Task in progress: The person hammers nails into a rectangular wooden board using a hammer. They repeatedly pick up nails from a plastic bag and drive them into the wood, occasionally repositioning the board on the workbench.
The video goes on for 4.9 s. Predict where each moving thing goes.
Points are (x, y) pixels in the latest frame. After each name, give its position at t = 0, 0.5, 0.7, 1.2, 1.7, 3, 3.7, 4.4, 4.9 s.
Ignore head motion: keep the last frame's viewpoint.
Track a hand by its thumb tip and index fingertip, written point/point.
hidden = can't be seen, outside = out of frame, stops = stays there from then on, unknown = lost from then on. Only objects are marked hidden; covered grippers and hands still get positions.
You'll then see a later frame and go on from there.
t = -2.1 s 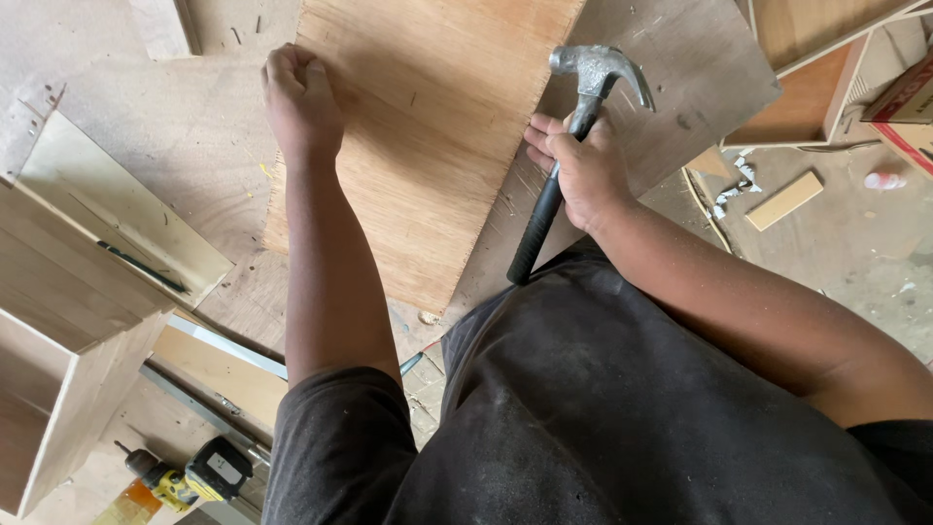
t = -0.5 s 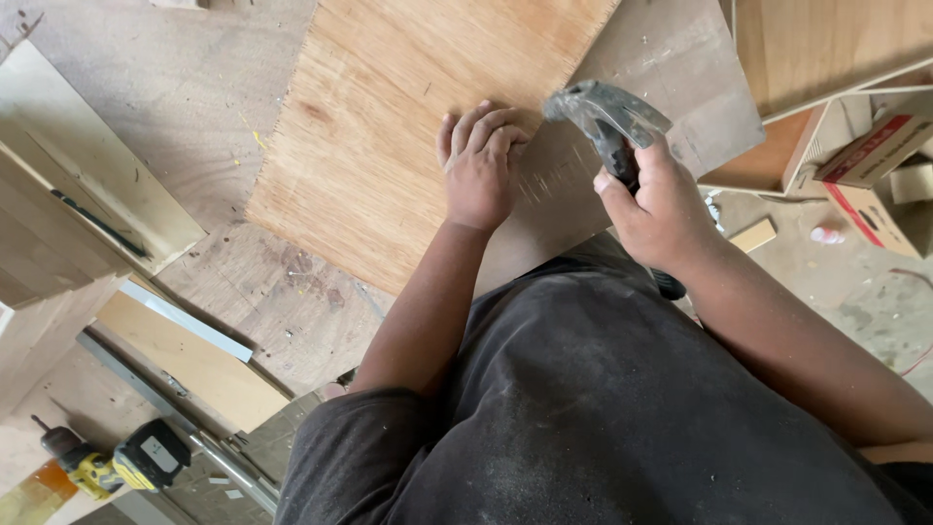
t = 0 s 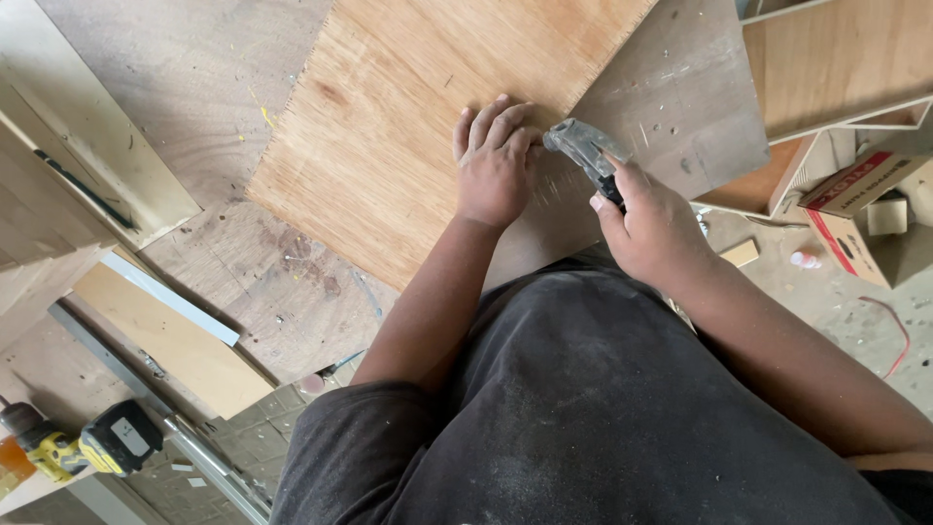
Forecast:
claw hammer with black handle: (601, 169) (594, 168) (590, 171) (609, 180) (598, 175) (593, 168) (610, 113) outside (709, 106)
rectangular plywood board: (437, 90) (437, 90) (437, 90) (437, 90) (437, 90) (437, 90) (437, 90) (432, 103) (448, 142)
left hand: (540, 148)/(534, 142) (538, 146)/(539, 143) (541, 142)/(538, 137) (544, 164)/(528, 128) (535, 158)/(529, 125) (535, 151)/(517, 84) (509, 176)/(470, 106) (328, 280)/(301, 282) (228, 262)/(224, 260)
right hand: (599, 200)/(601, 159) (595, 197)/(600, 157) (591, 200)/(593, 163) (611, 211)/(613, 170) (597, 201)/(586, 165) (596, 195)/(592, 158) (606, 138)/(625, 101) outside/(705, 2) (691, 104)/(687, 96)

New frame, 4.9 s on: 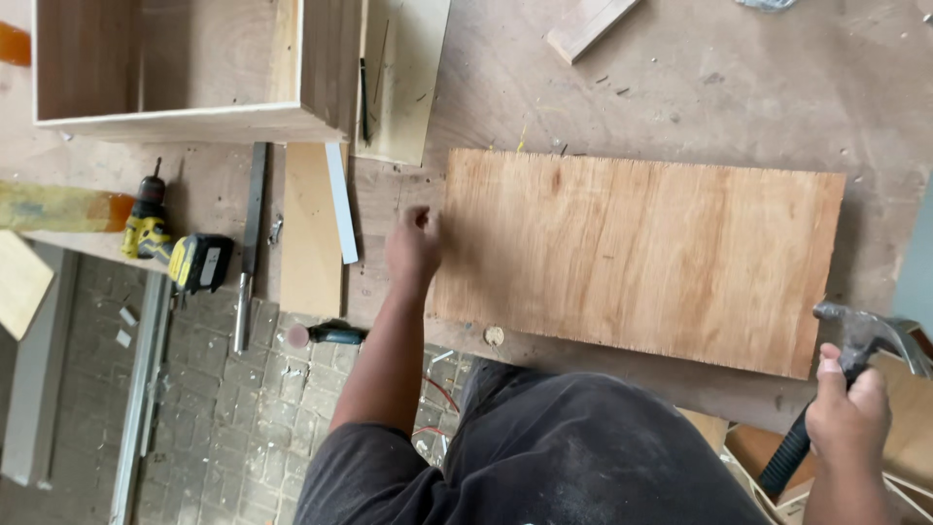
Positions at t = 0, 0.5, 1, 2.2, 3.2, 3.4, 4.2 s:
claw hammer with black handle: (843, 373) (810, 424) (823, 437) (837, 396) (840, 380) (841, 379) (871, 499)
rectangular plywood board: (636, 255) (636, 255) (636, 255) (668, 256) (656, 250) (653, 250) (620, 238)
left hand: (435, 215)/(426, 211) (592, 90)/(594, 98) (626, 94)/(621, 89) (742, 170)/(739, 164) (739, 156)/(741, 162) (744, 154)/(739, 157) (776, 365)/(783, 357)
right hand: (831, 362)/(826, 355) (792, 418)/(794, 404) (815, 423)/(804, 414) (820, 379)/(838, 394) (821, 370)/(844, 392) (821, 371)/(841, 389) (855, 481)/(855, 485)

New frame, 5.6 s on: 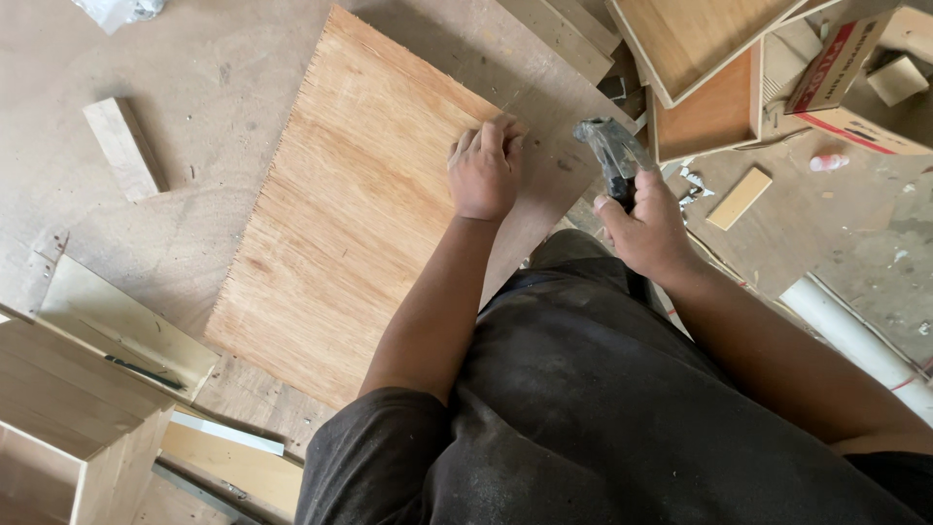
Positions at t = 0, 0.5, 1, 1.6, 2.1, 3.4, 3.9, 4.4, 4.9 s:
claw hammer with black handle: (620, 175) (578, 155) (562, 146) (558, 144) (567, 145) (564, 149) (580, 152) (530, 131) (529, 125)
left hand: (516, 142)/(506, 127) (518, 141)/(505, 127) (519, 142)/(503, 124) (514, 152)/(504, 113) (508, 148)/(501, 115) (478, 153)/(468, 132) (384, 190)/(377, 173) (317, 405)/(304, 399) (339, 415)/(304, 395)
right hand: (604, 196)/(611, 193) (575, 178)/(577, 136) (565, 175)/(566, 139) (565, 177)/(570, 133) (569, 177)/(579, 127) (565, 178)/(578, 160) (567, 168)/(576, 159) (517, 146)/(512, 118) (519, 143)/(515, 119)

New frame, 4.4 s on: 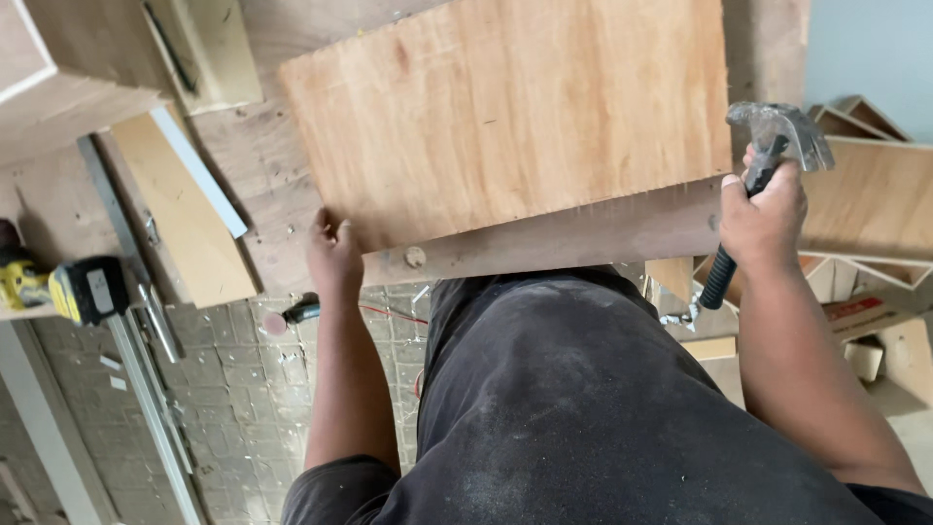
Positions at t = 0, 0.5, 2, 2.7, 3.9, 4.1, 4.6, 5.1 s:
claw hammer with black handle: (758, 175) (751, 169) (757, 189) (762, 220) (772, 313) (781, 312) (714, 274) (675, 236)
left hand: (342, 224)/(326, 208) (356, 250)/(335, 206) (166, 57)/(178, 51) (185, 60)/(203, 67) (633, 184)/(640, 179) (635, 192)/(638, 188) (633, 196)/(641, 177) (627, 192)/(643, 170)
right hand: (737, 176)/(754, 152) (730, 175)/(741, 154) (752, 195)/(752, 208) (749, 211)/(747, 200) (749, 306)/(762, 295) (752, 310)/(761, 297) (689, 288)/(688, 281) (656, 254)/(673, 244)

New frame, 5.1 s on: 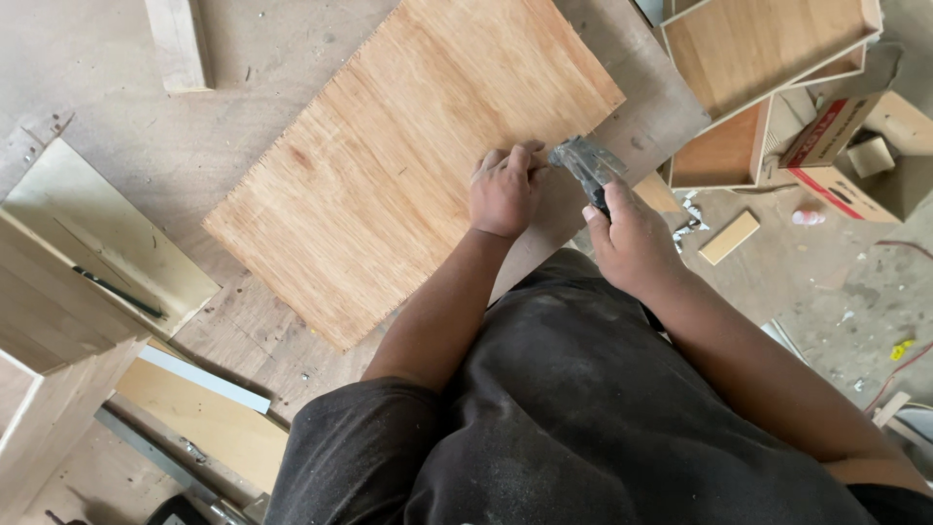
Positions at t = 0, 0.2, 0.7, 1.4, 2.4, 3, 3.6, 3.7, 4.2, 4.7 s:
claw hammer with black handle: (595, 184) (587, 179) (600, 196) (577, 181) (624, 79) (703, 162) (654, 154) (661, 106) (679, 161) (680, 140)
rectangular plywood board: (415, 153) (415, 153) (415, 153) (415, 153) (406, 156) (507, 103) (448, 97) (444, 96) (503, 84) (494, 67)
left hand: (539, 172)/(537, 147) (538, 172)/(534, 145) (536, 182)/(529, 147) (535, 183)/(529, 129) (421, 225)/(388, 191) (298, 137)/(280, 131) (320, 174)/(291, 175) (352, 178)/(331, 176) outside outside
right hand: (590, 209)/(599, 190) (583, 208)/(593, 188) (588, 213)/(597, 190) (572, 198)/(584, 191) (600, 82)/(624, 78) (679, 163)/(690, 171) (631, 155)/(652, 162) (638, 107)/(660, 111) (657, 160)/(673, 161) (661, 146)/(680, 156)

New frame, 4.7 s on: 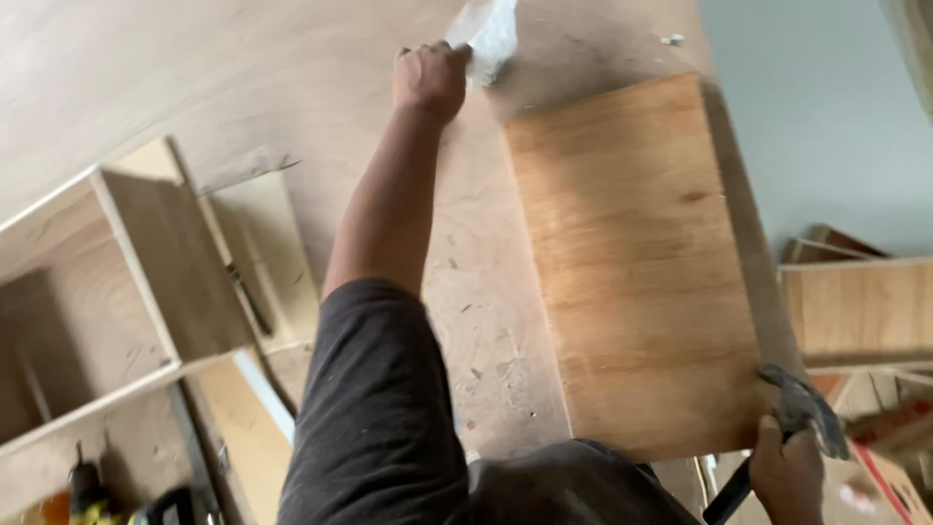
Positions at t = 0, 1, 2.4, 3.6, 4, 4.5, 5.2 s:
claw hammer with black handle: (787, 423) (669, 446) (677, 462) (676, 444) (673, 444) (684, 452) (699, 487)
rectangular plywood board: (639, 270) (563, 256) (568, 281) (575, 297) (579, 282) (571, 278) (571, 297)
clear plastic bag of nails: (484, 38) (393, 383) (359, 394) stops
left hand: (455, 75)/(464, 79) (345, 395)/(346, 392) (471, 437)/(474, 429) (477, 428)/(474, 424) (482, 445)/(487, 443) (463, 446)/(456, 428) (473, 435)/(470, 410)
right hand: (768, 421)/(780, 432) (656, 429)/(666, 437) (654, 462)/(659, 450) (650, 449)/(669, 438) (652, 457)/(670, 444) (662, 460)/(674, 439) (659, 477)/(674, 449)

